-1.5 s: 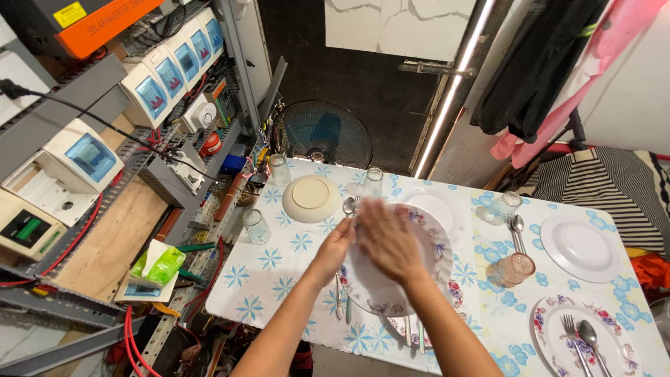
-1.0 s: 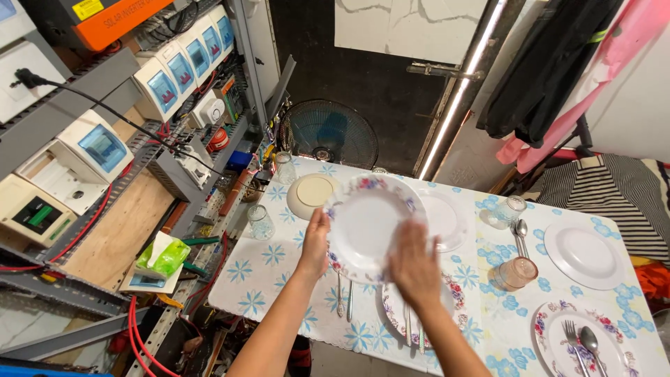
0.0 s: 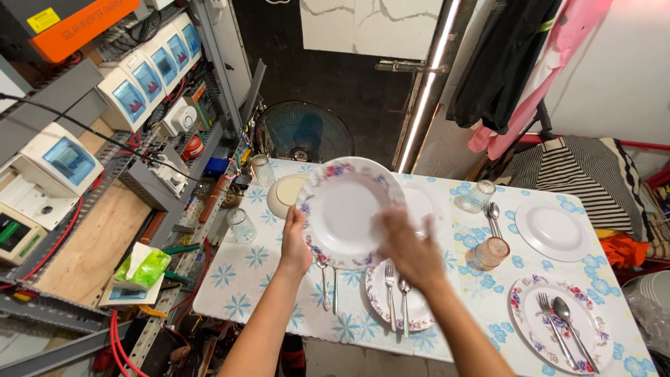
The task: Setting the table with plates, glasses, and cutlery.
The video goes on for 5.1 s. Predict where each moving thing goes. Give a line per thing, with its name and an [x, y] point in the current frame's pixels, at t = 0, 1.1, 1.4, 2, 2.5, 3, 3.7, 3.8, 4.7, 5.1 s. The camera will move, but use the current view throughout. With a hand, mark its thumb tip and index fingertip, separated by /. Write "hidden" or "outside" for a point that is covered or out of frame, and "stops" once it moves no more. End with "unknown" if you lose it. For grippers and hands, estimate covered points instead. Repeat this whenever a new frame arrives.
white plate with floral rim: [351, 213] [390, 232] [378, 215] [366, 228] [353, 213] [369, 236] [353, 224] [353, 224] [378, 227] [387, 250]
crumpled white tissue: hidden hidden [344, 224] hidden hidden hidden hidden hidden [435, 223] hidden
left hand: [299, 209]/[308, 200] [335, 211]/[346, 209] [321, 208]/[335, 205] [314, 205]/[325, 200] [301, 208]/[319, 201] [331, 208]/[341, 211] [300, 205]/[312, 198] [304, 204]/[316, 210] [341, 221]/[342, 209] [363, 235]/[364, 225]
right hand: [383, 247]/[387, 216] [445, 206]/[450, 206] [353, 258]/[360, 224] [379, 246]/[388, 213] [343, 278]/[339, 242] [330, 246]/[336, 210] [342, 263]/[342, 229] [367, 239]/[380, 210] [430, 223]/[425, 218] [369, 220]/[372, 215]

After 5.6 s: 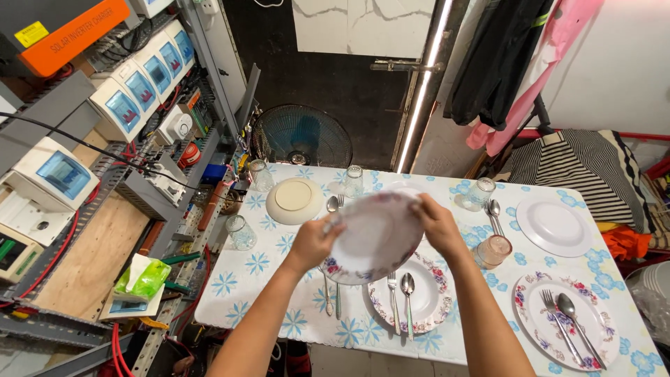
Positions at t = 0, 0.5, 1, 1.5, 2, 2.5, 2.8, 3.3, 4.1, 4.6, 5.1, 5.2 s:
white plate with floral rim: [373, 238] [369, 204] [364, 252] [364, 231] [339, 203] [358, 234] [369, 265] [355, 232] [371, 249] [377, 255] [359, 244] [359, 244]
crumpled white tissue: hidden hidden hidden [403, 191] [366, 255] [402, 204] [413, 192] hidden hidden hidden hidden hidden
left hand: [346, 227]/[347, 215] [325, 213]/[322, 197] [358, 234]/[360, 224] [327, 210]/[331, 214] [293, 204]/[304, 201] [319, 212]/[312, 208] [341, 223]/[337, 219] [303, 208]/[314, 207] [327, 211]/[334, 212] [333, 213]/[343, 215] [308, 214]/[316, 214] [309, 212]/[316, 212]
right hand: [414, 206]/[411, 203] [409, 221]/[404, 218] [374, 221]/[369, 219] [399, 194]/[402, 195] [371, 238]/[364, 243] [396, 205]/[401, 213] [404, 193]/[407, 196] [372, 254]/[366, 225] [336, 259]/[342, 224] [348, 251]/[359, 217] [366, 247]/[369, 215] [350, 262]/[352, 228]

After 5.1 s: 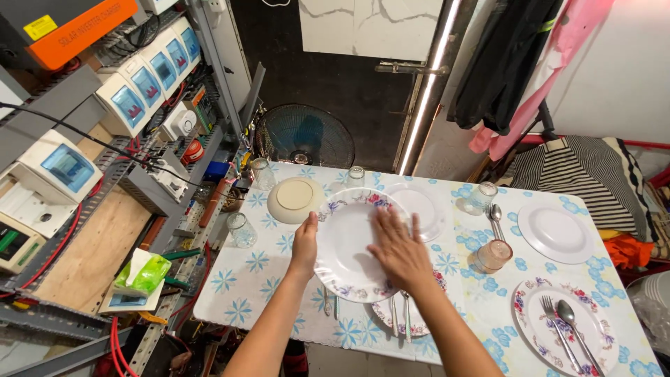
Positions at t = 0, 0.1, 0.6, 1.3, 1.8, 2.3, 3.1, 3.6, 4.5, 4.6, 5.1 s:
white plate with floral rim: [361, 245] [361, 245] [377, 262] [369, 225] [373, 234] [358, 249] [280, 276] [276, 282] [267, 276] stops
metal fork and spoon pair: [401, 315] [401, 315] [401, 315] [401, 315] [401, 315] [401, 315] [401, 315] [401, 315] [461, 253] [457, 259] outside
crumpled white tissue: hidden hidden hidden hidden hidden hidden hidden hidden [458, 272] [460, 272] [447, 251]
left hand: [310, 214]/[318, 214] [311, 212]/[318, 211] [331, 221]/[339, 224] [310, 216]/[324, 215] [324, 217]/[335, 223] [312, 216]/[323, 216] [236, 279]/[243, 278] [271, 273]/[257, 262] [389, 299]/[372, 284] [388, 303]/[383, 296] [433, 271]/[434, 269]
right hand: [368, 248]/[372, 216] [351, 262]/[354, 228] [360, 241]/[371, 209] [402, 223]/[400, 215] [351, 261]/[361, 233] [336, 237]/[339, 208] [323, 236]/[311, 229] [362, 226]/[345, 218] [463, 263]/[460, 266] [462, 263]/[460, 266] [449, 250]/[446, 242]

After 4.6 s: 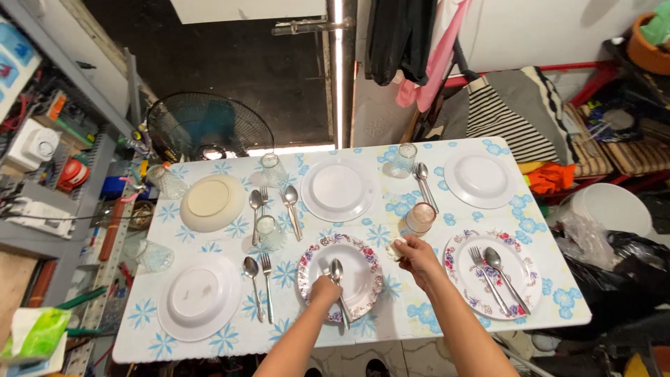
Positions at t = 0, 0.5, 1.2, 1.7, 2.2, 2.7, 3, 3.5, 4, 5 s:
metal fork and spoon pair: [338, 288] [382, 259] [415, 259] [420, 263] [420, 277] [393, 278] [368, 266] [368, 256] [370, 255] [363, 244]
crumpled white tissue: [396, 249] [380, 231] [392, 225] [407, 209] [388, 203] [376, 239] [391, 210] [364, 227] [367, 237] [364, 241]
left hand: [339, 291]/[334, 284] [370, 254]/[372, 251] [387, 251]/[390, 251] [381, 252]/[385, 252] [375, 260]/[377, 264] [364, 259]/[364, 264] [344, 253]/[346, 256] [354, 247]/[354, 249] [356, 247]/[360, 250] [358, 235]/[356, 229]
right hand: [396, 241]/[396, 243] [381, 230]/[379, 221] [394, 219]/[392, 211] [405, 208]/[407, 187] [396, 208]/[386, 199] [372, 225]/[362, 229] [393, 205]/[387, 199] [369, 223]/[362, 215] [384, 206]/[354, 217] [363, 239]/[358, 236]

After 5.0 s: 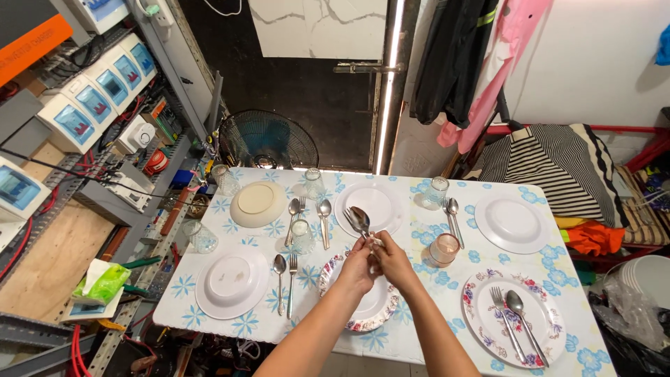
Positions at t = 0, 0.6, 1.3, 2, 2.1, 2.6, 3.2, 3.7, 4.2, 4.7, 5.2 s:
deep plate with dense floral rim: [358, 290] [358, 290] [358, 290] [358, 290] [358, 290] [358, 290] [363, 285] [371, 286] [381, 281] [377, 278] [364, 261]
metal fork and spoon pair: [364, 234] [353, 232] [355, 232] [334, 224] [329, 229] [314, 259] [313, 263] [312, 260] [316, 260] [312, 256] [306, 264]
crumpled white tissue: [375, 246] [371, 266] [365, 254] [345, 236] [354, 242] [395, 247] hidden hidden hidden hidden hidden
left hand: [372, 243]/[371, 238] [353, 220]/[361, 222] [361, 228]/[372, 228] [342, 223]/[352, 222] [329, 220]/[339, 219] [328, 267]/[317, 271] [319, 275]/[312, 270] [316, 274]/[311, 267] [316, 272]/[310, 267] [309, 267]/[301, 262] [321, 245]/[327, 244]
right hand: [374, 244]/[370, 241] [369, 262]/[368, 262] [368, 240]/[362, 247] [350, 240]/[347, 231] [360, 244]/[358, 237] [395, 250]/[390, 243] [400, 270]/[404, 270] [402, 286]/[411, 285] [411, 291]/[412, 294] [408, 290]/[411, 292] [400, 270]/[401, 273]

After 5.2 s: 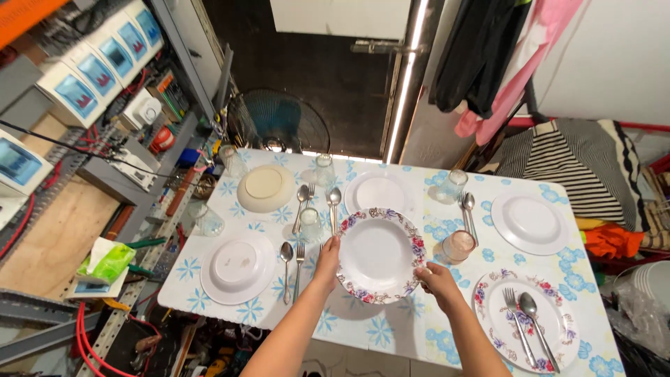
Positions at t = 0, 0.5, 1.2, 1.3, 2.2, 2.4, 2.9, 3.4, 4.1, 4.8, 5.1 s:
deep plate with dense floral rim: [379, 256] [402, 228] [370, 213] [377, 214] [357, 208] [358, 215] [356, 214] [371, 225] [392, 224] [407, 250] [417, 229]
metal fork and spoon pair: [323, 257] [318, 271] stops
crumpled white tissue: hidden hidden hidden hidden [339, 225] [378, 198] [384, 199] [390, 201] hidden hidden hidden
left hand: [335, 237]/[341, 235] [347, 215]/[356, 210] [319, 201]/[324, 194] [325, 202]/[334, 200] [303, 197]/[313, 193] [305, 198]/[314, 194] [305, 196]/[314, 194] [322, 202]/[334, 203] [340, 202]/[347, 197] [364, 220]/[374, 217] [362, 212]/[373, 210]
right hand: [417, 268]/[418, 271] [370, 251]/[364, 227] [374, 253]/[377, 223] [386, 234]/[388, 211] [329, 255]/[332, 225] [360, 231]/[364, 201] [353, 246]/[362, 214] [374, 233]/[385, 216] [363, 242]/[367, 210] [388, 225]/[384, 204] [372, 244]/[375, 220]

